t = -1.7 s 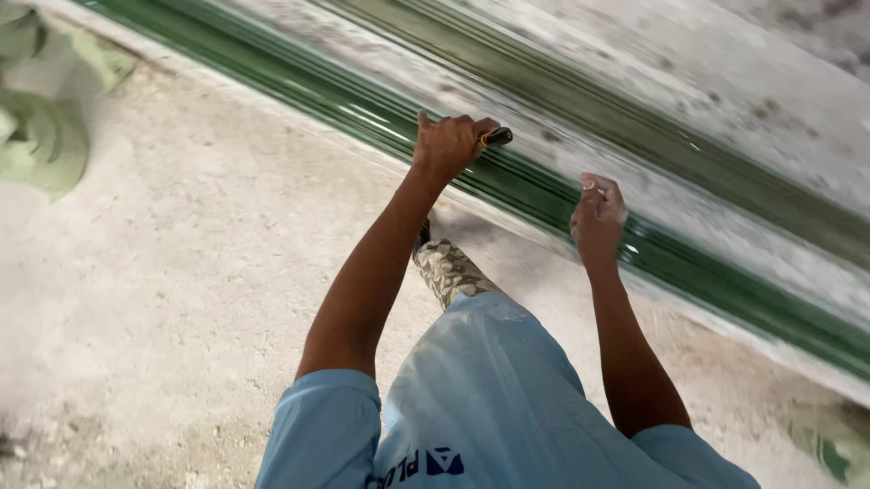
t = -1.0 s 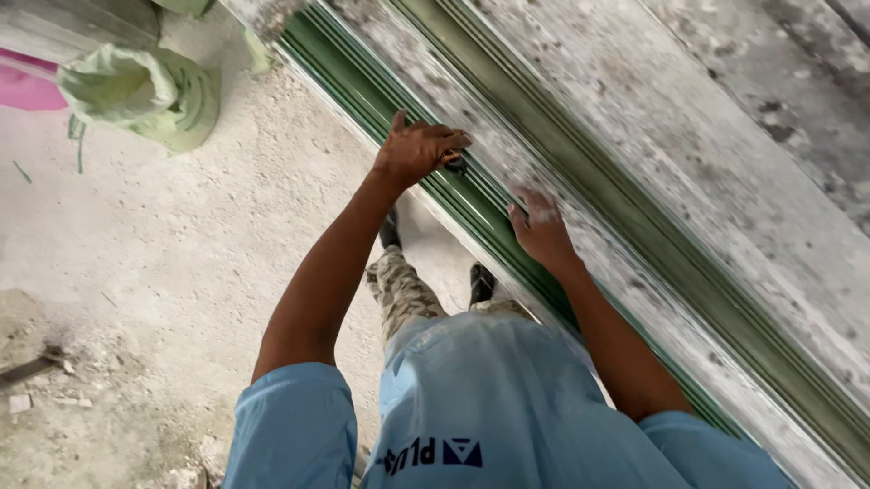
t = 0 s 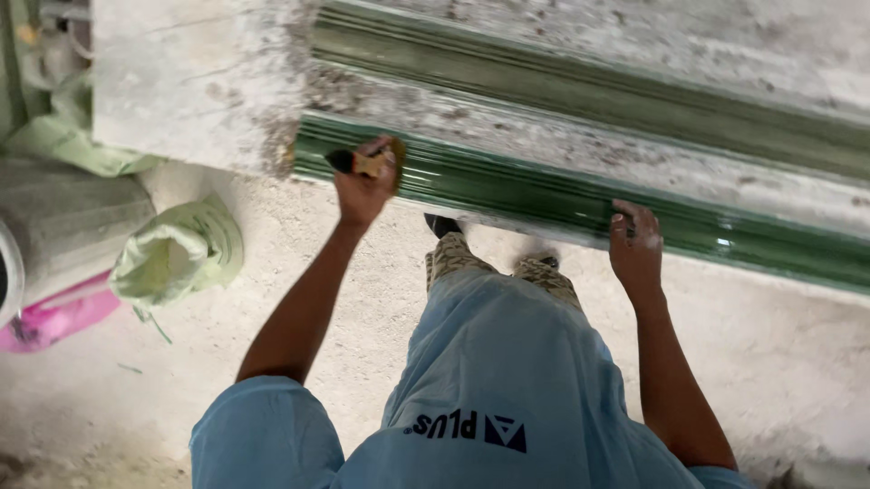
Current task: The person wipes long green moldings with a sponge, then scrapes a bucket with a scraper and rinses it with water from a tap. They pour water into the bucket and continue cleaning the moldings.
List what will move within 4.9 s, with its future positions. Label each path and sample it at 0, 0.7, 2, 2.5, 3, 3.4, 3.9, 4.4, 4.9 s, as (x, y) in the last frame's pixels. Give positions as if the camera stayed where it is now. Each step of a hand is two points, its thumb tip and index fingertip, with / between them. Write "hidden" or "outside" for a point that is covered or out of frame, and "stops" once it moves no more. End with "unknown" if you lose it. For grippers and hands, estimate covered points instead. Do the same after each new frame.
wide paintbrush with black-tipped wooden handle: (370, 164) (707, 204) outside outside outside outside outside (746, 122) (543, 81)
left hand: (388, 157)/(380, 128) (729, 207)/(730, 187) outside outside outside outside outside (747, 132)/(764, 92) (549, 85)/(556, 46)
right hand: (620, 217)/(618, 204) (788, 347)/(792, 337) outside outside outside outside outside (794, 186)/(776, 177) (628, 166)/(618, 156)

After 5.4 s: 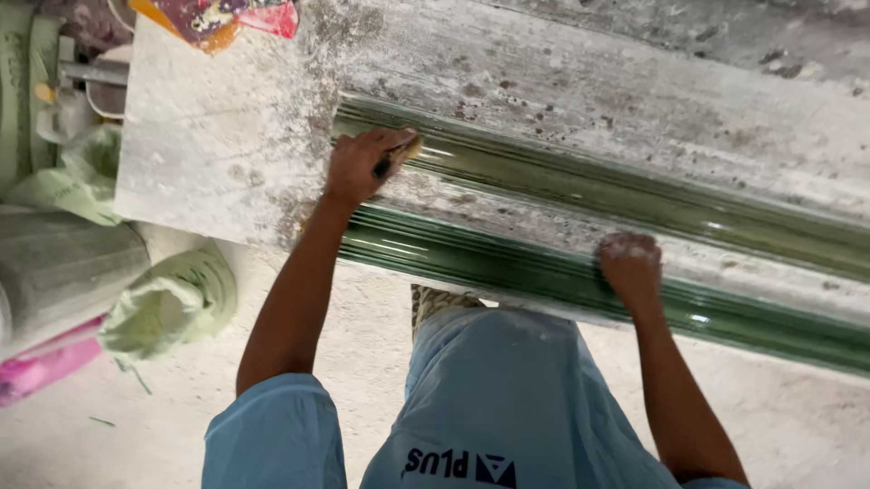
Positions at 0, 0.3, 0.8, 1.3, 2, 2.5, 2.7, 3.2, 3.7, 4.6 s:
wide paintbrush with black-tipped wooden handle: (397, 155) (330, 133) (411, 114) (684, 168) outside outside outside outside outside outside
left hand: (401, 162)/(411, 129) (333, 149)/(343, 115) (428, 128)/(428, 119) (701, 185)/(699, 174) outside outside outside outside outside outside
right hand: (601, 241)/(612, 236) (617, 234)/(658, 238) (619, 239)/(658, 245) (676, 278)/(688, 267) outside outside outside outside outside outside

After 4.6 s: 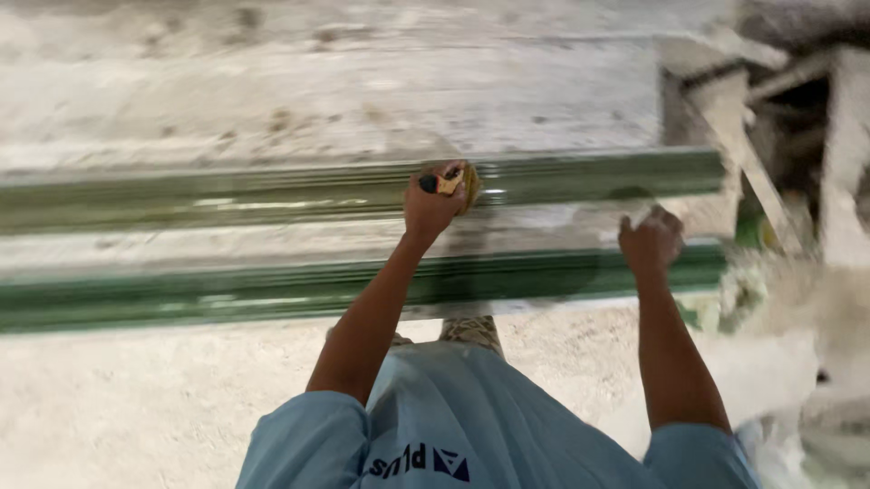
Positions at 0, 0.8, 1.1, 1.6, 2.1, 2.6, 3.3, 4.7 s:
wide paintbrush with black-tipped wooden handle: (450, 182) (24, 186) outside outside outside outside outside (454, 176)
left hand: (467, 181)/(454, 160) (32, 194)/(3, 170) outside outside outside outside outside (474, 188)/(466, 159)
right hand: (622, 209)/(658, 199) (153, 223)/(160, 212) (10, 237)/(23, 229) outside outside outside outside (518, 345)/(520, 339)

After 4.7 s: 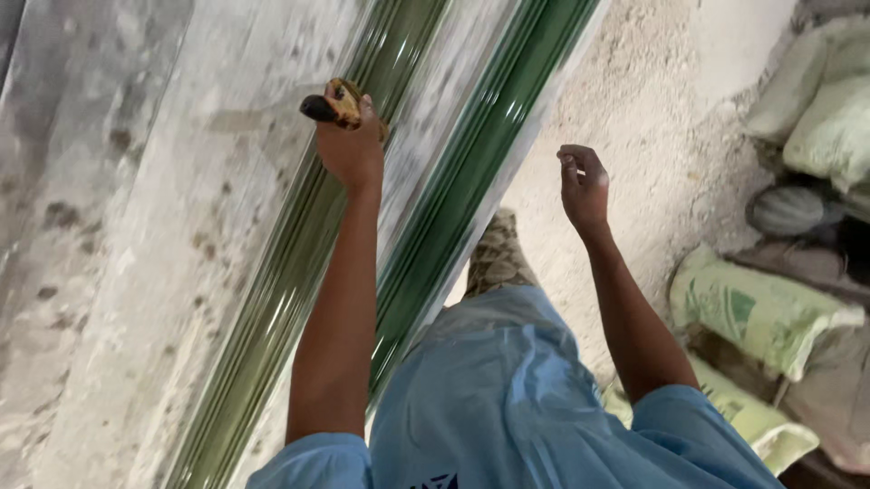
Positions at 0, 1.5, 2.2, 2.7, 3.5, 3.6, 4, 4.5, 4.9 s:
wide paintbrush with black-tipped wooden handle: (340, 106) outside (414, 252) outside outside outside outside outside outside
left hand: (366, 91)/(328, 79) outside (429, 247)/(399, 238) (267, 487)/outside outside outside outside outside outside
right hand: (566, 150)/(561, 143) outside (577, 68)/(587, 34) (287, 398)/(264, 373) outside outside outside outside outside

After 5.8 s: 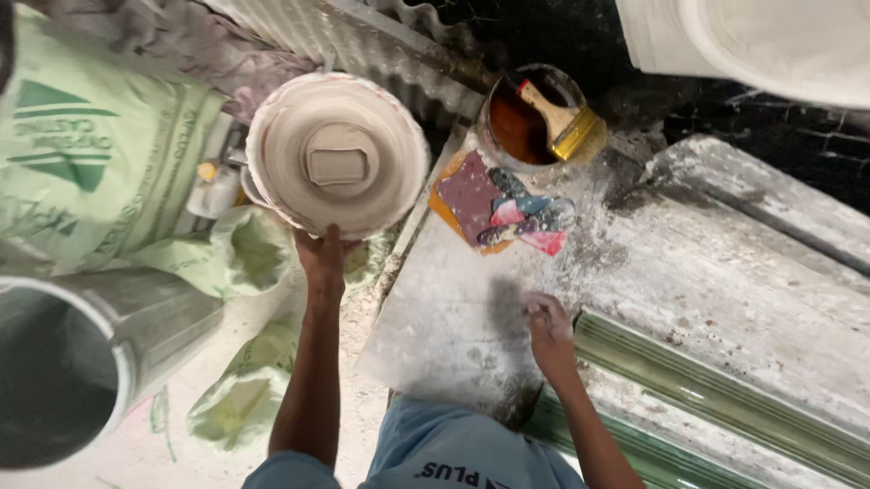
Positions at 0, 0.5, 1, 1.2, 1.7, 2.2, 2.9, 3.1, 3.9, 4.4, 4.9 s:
plaster-coated mixing bucket: (337, 156) (452, 312) (472, 324) (473, 346) (461, 363) stops
black rectangular plastic scoop: (337, 164) (442, 313) (445, 309) (453, 319) (472, 355) (462, 326) (467, 328) (461, 332) (474, 298) (458, 312) (474, 341)
left hand: (336, 220)/(307, 198) (404, 372)/(396, 353) (399, 287)/(394, 259) (402, 310)/(397, 273) (431, 338)/(426, 287) (466, 325)/(456, 292) (468, 309)/(469, 276) (469, 314)/(469, 280) (480, 327)/(458, 279) (446, 281)/(468, 290) (457, 353)/(485, 333)
right hand: (533, 308)/(527, 298) (518, 341)/(527, 302) (450, 341)/(460, 288) (455, 349)/(476, 298) (497, 377)/(507, 318) (492, 321)/(494, 304) (509, 320)/(472, 299) (498, 316)/(470, 298) (512, 312)/(482, 293) (485, 325)/(507, 292) (543, 327)/(523, 295)

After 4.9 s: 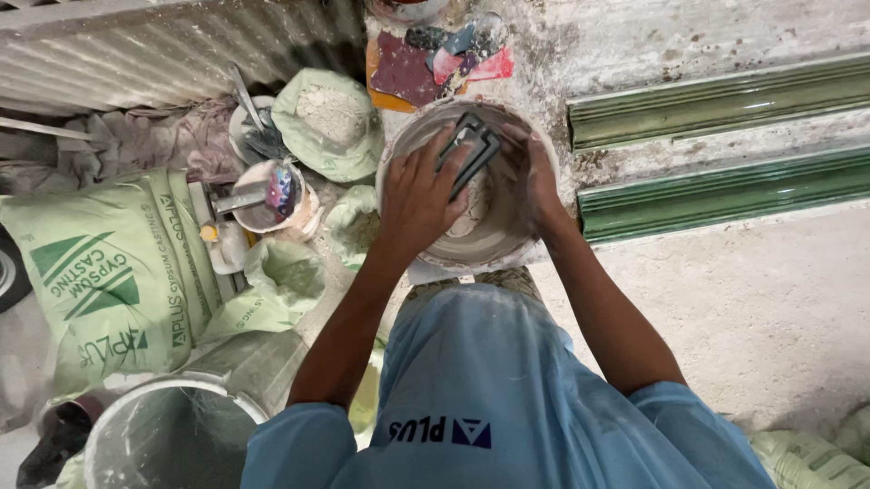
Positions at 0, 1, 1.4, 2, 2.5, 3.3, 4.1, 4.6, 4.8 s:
plaster-coated mixing bucket: (468, 185) (468, 185) (468, 185) (468, 185) (478, 189) (454, 226) (435, 210) (445, 208) (453, 210)
black rectangular plastic scoop: (465, 152) (489, 204) (473, 195) (445, 160) (398, 85) (403, 75) stops
left hand: (468, 188)/(472, 143) (458, 168)/(456, 170) (413, 153)/(422, 138) (423, 173)/(410, 136) (366, 67)/(401, 76) (360, 181)/(384, 165) (405, 208)/(387, 169) (372, 230)/(363, 212) (355, 214)/(362, 205)
right hand: (536, 133)/(504, 124) (543, 209)/(509, 169) (505, 237)/(503, 208) (507, 182)/(508, 127) (549, 206)/(566, 169) (529, 195)/(525, 159) (474, 148)/(477, 119) (473, 165)/(470, 119) (528, 176)/(530, 140)

